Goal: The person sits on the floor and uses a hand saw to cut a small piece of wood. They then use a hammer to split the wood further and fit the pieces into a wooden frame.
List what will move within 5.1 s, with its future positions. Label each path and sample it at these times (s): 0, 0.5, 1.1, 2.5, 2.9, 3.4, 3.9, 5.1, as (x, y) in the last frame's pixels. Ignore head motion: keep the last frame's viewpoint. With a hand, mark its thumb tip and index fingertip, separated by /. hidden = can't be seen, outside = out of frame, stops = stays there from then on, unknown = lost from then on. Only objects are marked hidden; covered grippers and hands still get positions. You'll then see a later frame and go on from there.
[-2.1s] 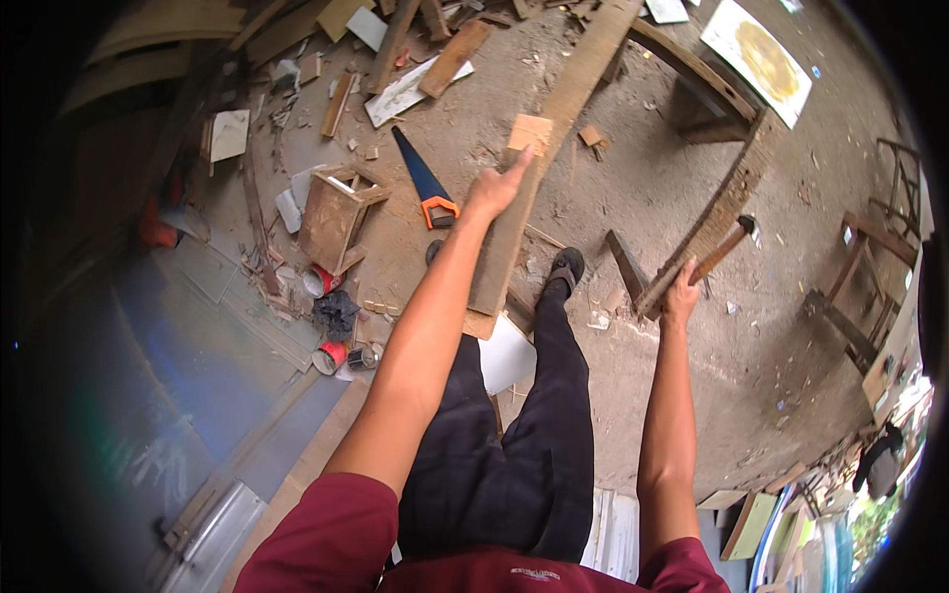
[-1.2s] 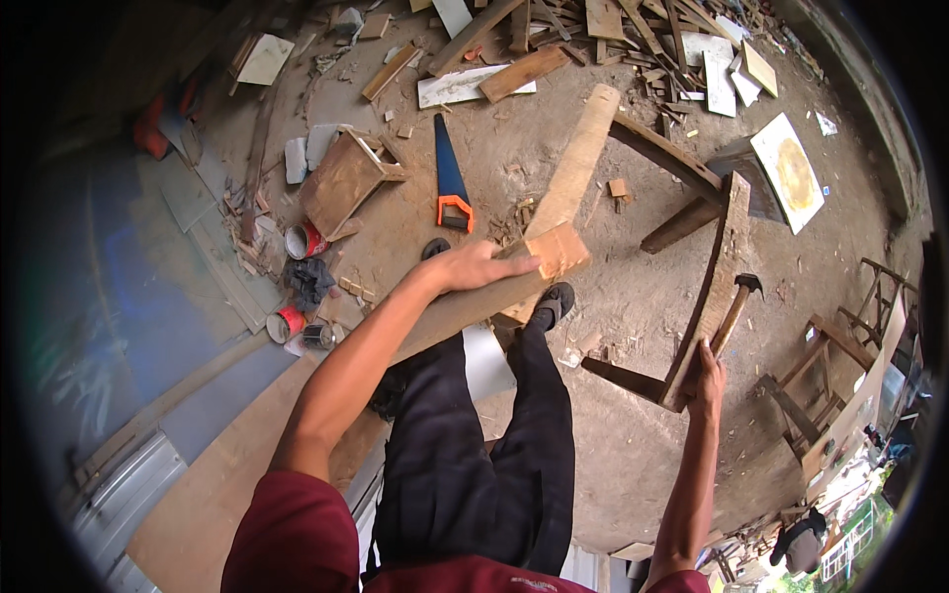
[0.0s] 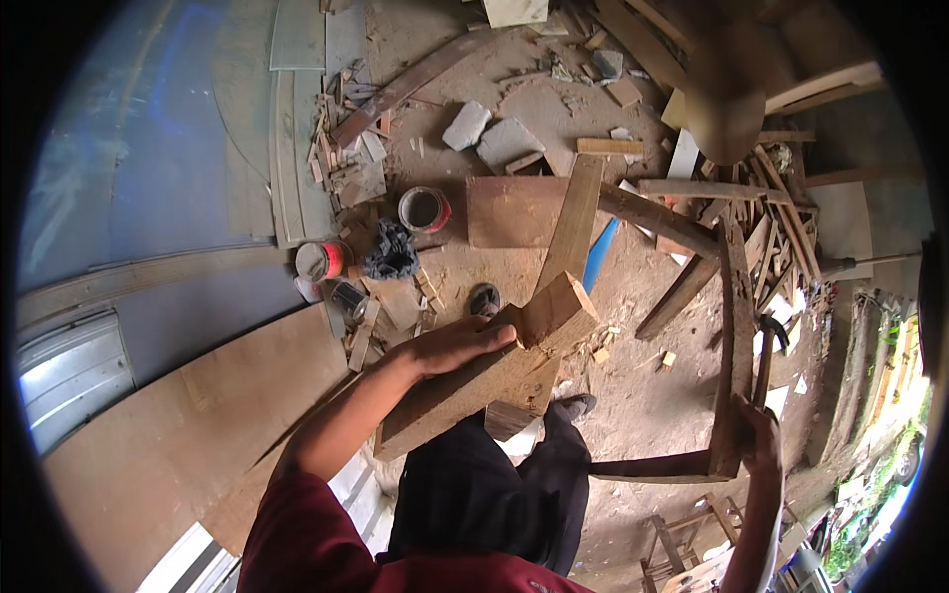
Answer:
wooden chair frame: (660, 222) (701, 119) (612, 117) (516, 344) (521, 333) (519, 316) (503, 304) (503, 304)
short notched wooden beam: (482, 371) (384, 223) (434, 203) (469, 316) (458, 330) (441, 351) (544, 375) (631, 326)
claw hammer with wooden handle: (764, 371) (749, 168) (633, 138) (598, 281) (607, 293) (603, 374) (589, 393) (644, 307)
left hand: (511, 330)/(510, 356) (385, 242)/(388, 194) (449, 210)/(431, 181) (441, 348)/(429, 325) (440, 342)/(430, 319) (434, 364)/(430, 341) (542, 396)/(535, 371) (585, 354)/(591, 334)
right hand: (747, 401)/(738, 405) (699, 220)/(694, 217) (620, 176)/(624, 184) (600, 329)/(603, 323) (607, 341)/(611, 333) (594, 372)/(595, 367) (571, 402)/(569, 400) (646, 325)/(650, 320)

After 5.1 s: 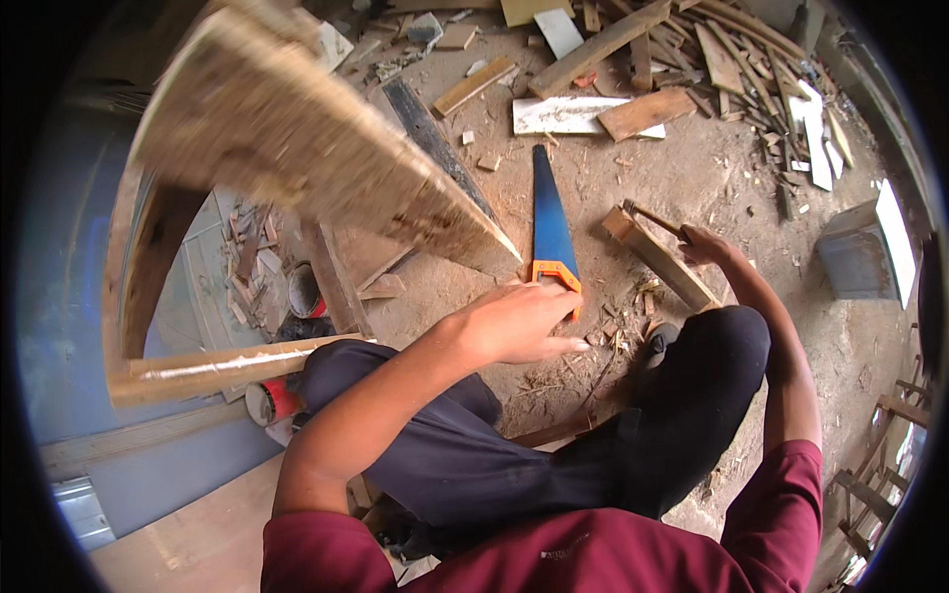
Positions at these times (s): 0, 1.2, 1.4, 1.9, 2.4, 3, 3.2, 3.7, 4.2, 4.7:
wooden chair frame: (297, 178) (272, 239) (253, 251) (235, 175) (260, 184) (234, 152) (254, 149) (217, 147) (208, 301) (288, 375)
short notched wooden beam: (660, 259) (636, 250) (636, 250) (636, 250) (636, 250) (636, 250) (636, 250) (636, 250) hidden hidden
claw hammer with wooden handle: (657, 221) (588, 235) stops
small wooden stool with flat top: (363, 255) (363, 255) (363, 255) (363, 255) (349, 231) (350, 176) (355, 175) (325, 196) stops
left hand: (577, 345)/(570, 301) (167, 403)/(183, 333) (162, 408)/(172, 348) (161, 390)/(171, 342) (167, 414)/(177, 375) (163, 374)/(173, 330) (159, 367)/(170, 321) (166, 381)/(189, 343) (202, 473)/(209, 424) (238, 505)/(243, 445)
right hand: (683, 246)/(683, 237) (556, 68)/(525, 71) (563, 89)/(525, 80) (449, 279)/(463, 278) (416, 199)/(442, 212) (411, 152)/(434, 155) (406, 130)/(430, 145) (550, 214)/(545, 231) (484, 152)/(462, 109) (634, 379)/(637, 275)

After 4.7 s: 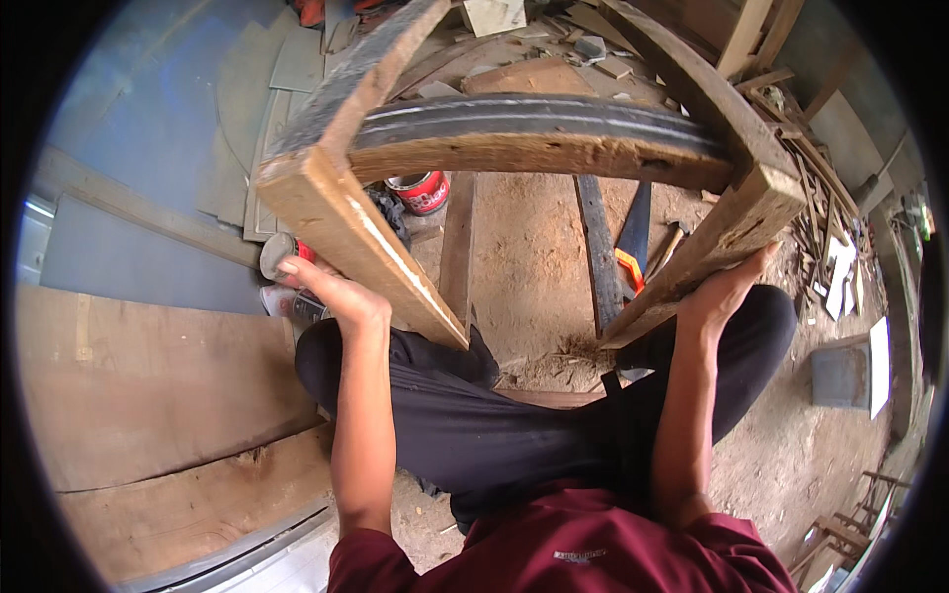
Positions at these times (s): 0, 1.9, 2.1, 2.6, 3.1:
wooden chair frame: (541, 141) (518, 201) stops
short notched wooden beam: hidden (707, 308) (705, 296) (685, 222) (534, 246)
left hand: (281, 263)/(312, 225) (459, 200)/(450, 173) (460, 200)/(449, 174) (470, 207)/(460, 187) (515, 223)/(505, 238)
right hand: (770, 250)/(759, 225) (693, 282)/(712, 278) (695, 282)/(711, 276) (647, 202)/(653, 168) (572, 250)/(571, 220)

